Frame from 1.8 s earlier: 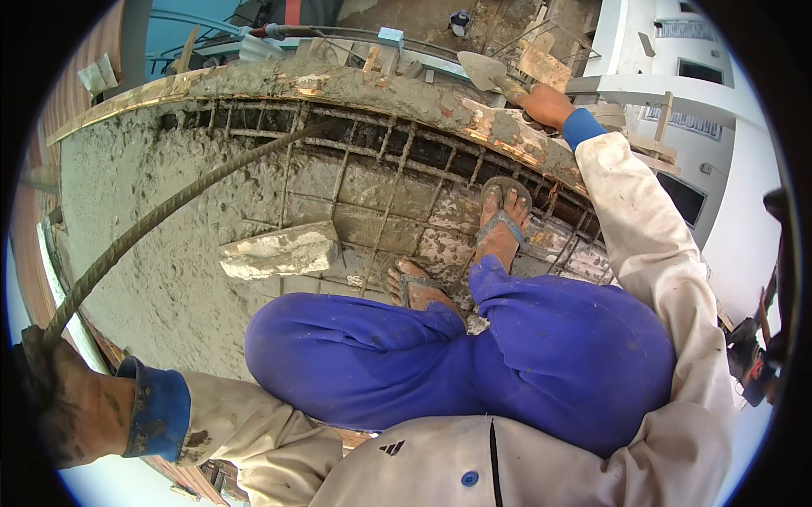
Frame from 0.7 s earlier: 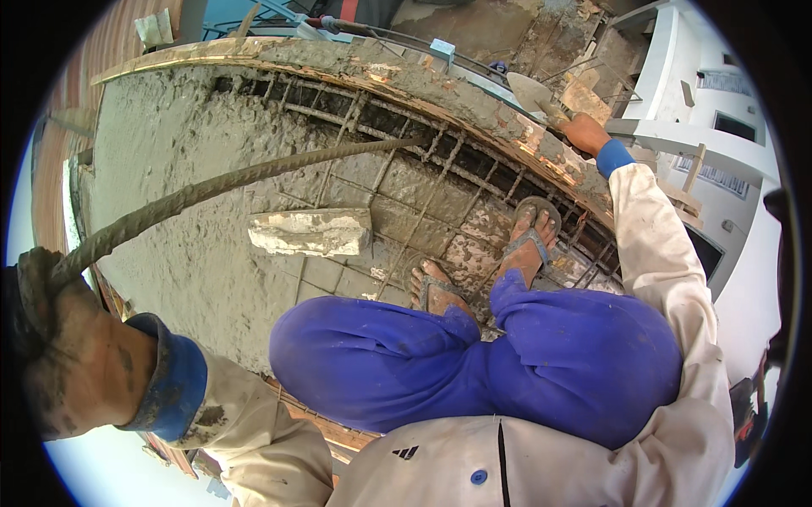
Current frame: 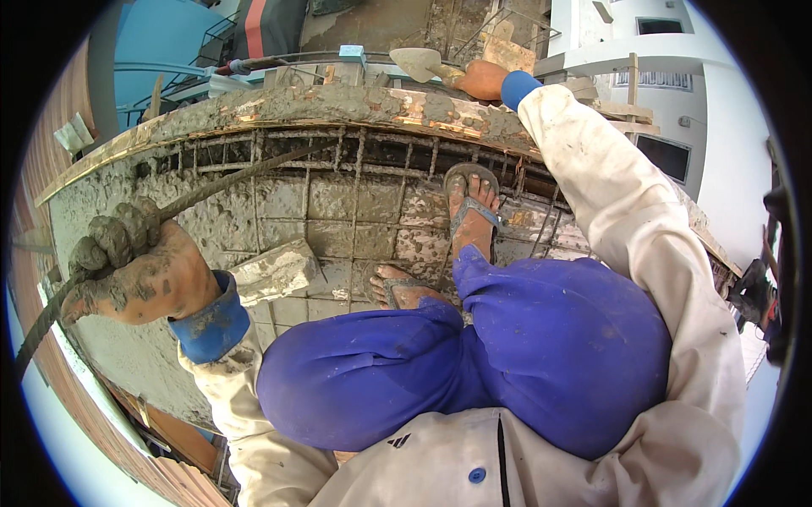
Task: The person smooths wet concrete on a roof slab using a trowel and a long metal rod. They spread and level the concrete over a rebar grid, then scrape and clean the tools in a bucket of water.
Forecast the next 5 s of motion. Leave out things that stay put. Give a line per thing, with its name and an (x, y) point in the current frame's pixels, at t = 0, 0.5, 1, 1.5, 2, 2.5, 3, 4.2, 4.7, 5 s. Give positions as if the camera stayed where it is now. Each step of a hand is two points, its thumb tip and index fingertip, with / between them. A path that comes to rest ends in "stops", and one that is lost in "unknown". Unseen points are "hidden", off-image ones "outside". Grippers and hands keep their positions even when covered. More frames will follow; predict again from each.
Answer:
long ribbed steel rod: (159, 215) (166, 213) (169, 218) (183, 231) (178, 186) (175, 220) (172, 218) (146, 177) (157, 189) (169, 200)
left hand: (75, 306)/(101, 246) (136, 210)/(95, 230) (59, 328)/(61, 269) (101, 343)/(139, 274) (98, 243)/(127, 210) (96, 270)/(102, 222) (117, 270)/(130, 216) (155, 154)/(96, 172) unknown
right hand: (462, 88)/(455, 87) (448, 89)/(466, 87) (450, 88)/(472, 90) (451, 91)/(469, 89) (463, 99)/(473, 95) (465, 90)/(469, 88) (469, 90)/(459, 88) (464, 92)/(481, 91) stops

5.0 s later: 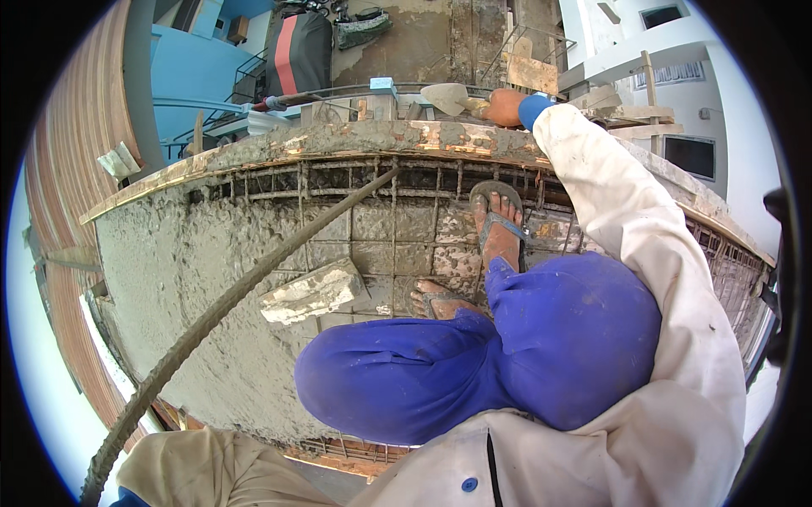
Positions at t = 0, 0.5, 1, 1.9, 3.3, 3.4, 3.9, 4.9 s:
long ribbed steel rod: (236, 211) (272, 229) (306, 215) (281, 221) hidden hidden (180, 321) (146, 345)
pointed steel trowel: (454, 100) (450, 95) (450, 103) (451, 105) (468, 107) (470, 108) (465, 113) (382, 116)
right hand: (477, 117)/(497, 111) (475, 115)/(493, 118) (469, 119)/(490, 122) (477, 124)/(492, 122) (495, 117)/(517, 114) (494, 117)/(517, 112) (495, 124)/(507, 122) (477, 158)/(453, 138)

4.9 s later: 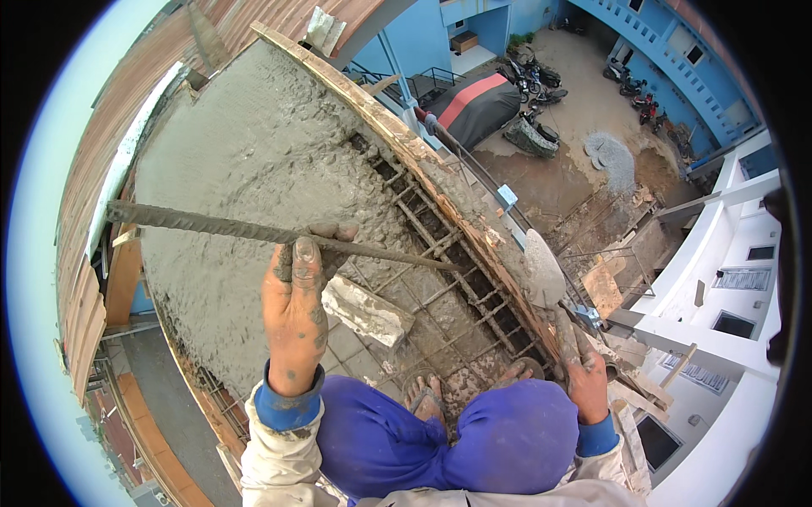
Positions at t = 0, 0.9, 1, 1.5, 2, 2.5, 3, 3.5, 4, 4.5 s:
long ribbed steel rod: (279, 236) (320, 168) (316, 162) (409, 146) (405, 155) (382, 156) (415, 156) (411, 163) (411, 153) (414, 150)
pointed steel trowel: (548, 281) (534, 229) (545, 247) (382, 200) (382, 199) (295, 246) (338, 173) (353, 176) (330, 183) (339, 215)
left hand: (303, 249)/(333, 230) (371, 224)/(325, 196) (371, 219)/(322, 192) (458, 226)/(396, 173) (461, 260)/(382, 200) (441, 250)/(374, 192) (459, 264)/(392, 196) (463, 272)/(391, 194) (467, 259)/(396, 197) (469, 252)/(396, 194)
right hand: (566, 359)/(566, 336) (532, 241)/(530, 226) (556, 267)/(551, 254) (388, 253)/(405, 231) (351, 246)/(376, 231) (318, 269)/(331, 259) (352, 186)/(370, 183) (359, 186)/(376, 182) (341, 195)/(357, 191) (354, 218)/(371, 211)

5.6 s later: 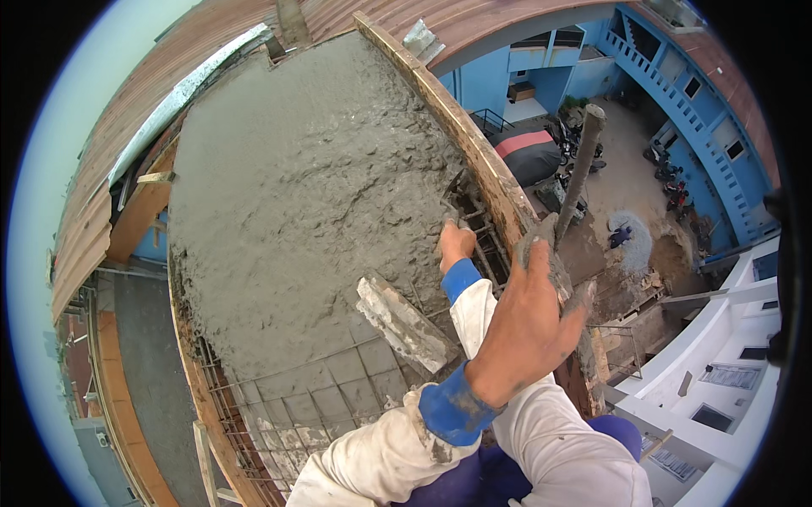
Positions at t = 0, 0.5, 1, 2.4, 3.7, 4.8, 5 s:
long ribbed steel rod: (565, 215) (570, 219) (565, 223) (470, 197) stops
pointed steel trowel: (450, 209) (389, 276) (386, 268) (452, 238) (270, 286) (238, 290) (266, 269)
rectangular cement-caked hand float: (406, 323) (406, 323) (406, 323) (406, 323) (305, 423) stops
left hand: (584, 293)/(548, 243) (591, 292)/(543, 241) (596, 286)/(547, 236) (485, 207)/(487, 204) (308, 427)/(296, 440) (320, 425)/(306, 437) (317, 425)/(303, 437)
right hand: (447, 218)/(453, 227) (415, 282)/(425, 276) (414, 272)/(421, 268) (444, 250)/(453, 248) (291, 306)/(299, 301) (258, 302)/(266, 298) (286, 282)/(297, 278)

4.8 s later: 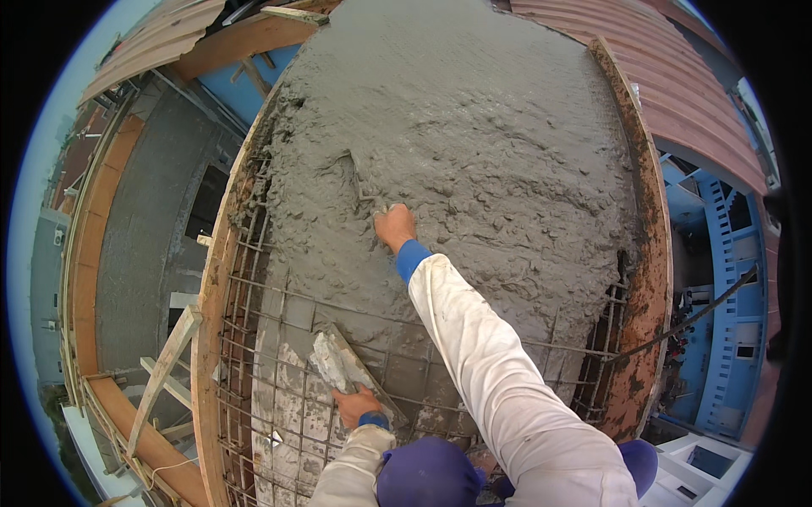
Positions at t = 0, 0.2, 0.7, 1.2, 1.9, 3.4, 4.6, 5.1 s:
pointed steel trowel: (360, 186) (417, 189) (576, 230) (542, 229) (606, 275) (616, 275) (499, 186) (339, 159)
rectangular cement-caked hand float: (349, 373) (348, 373) (344, 372) (329, 366) (322, 366) (341, 370) (356, 374) (362, 369)
left hand: (361, 387)/(333, 392) (359, 386)/(331, 390) (348, 379)/(321, 384) (330, 368)/(305, 376) (326, 366)/(301, 374) (348, 379)/(320, 384) (370, 386)/(346, 391) (378, 387)/(354, 392)
right hand: (379, 216)/(387, 217) (433, 220)/(442, 222) (581, 259)/(585, 266) (547, 255)/(551, 258) (601, 287)/(600, 294) (614, 297)/(619, 299) (458, 194)/(468, 199) (327, 186)/(338, 186)

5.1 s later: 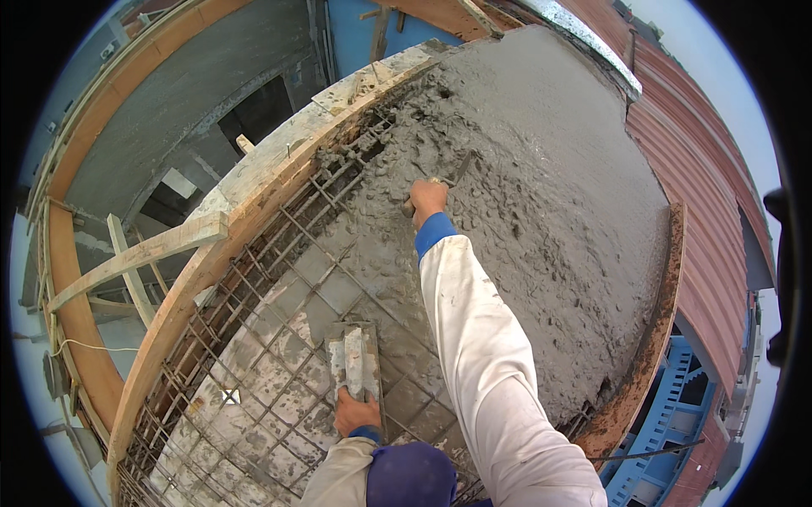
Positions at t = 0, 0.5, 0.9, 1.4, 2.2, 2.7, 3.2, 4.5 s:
pointed steel trowel: (457, 174) (447, 226) (443, 182) (500, 137) (442, 201) (476, 145) (400, 135) (391, 190)
right hand: (430, 189)/(437, 194) (412, 213)/(426, 225) (423, 211)/(424, 215) (483, 168)/(489, 177) (410, 170)/(407, 176) (432, 150)/(431, 156) (409, 160)/(420, 161) (404, 228)/(407, 227)

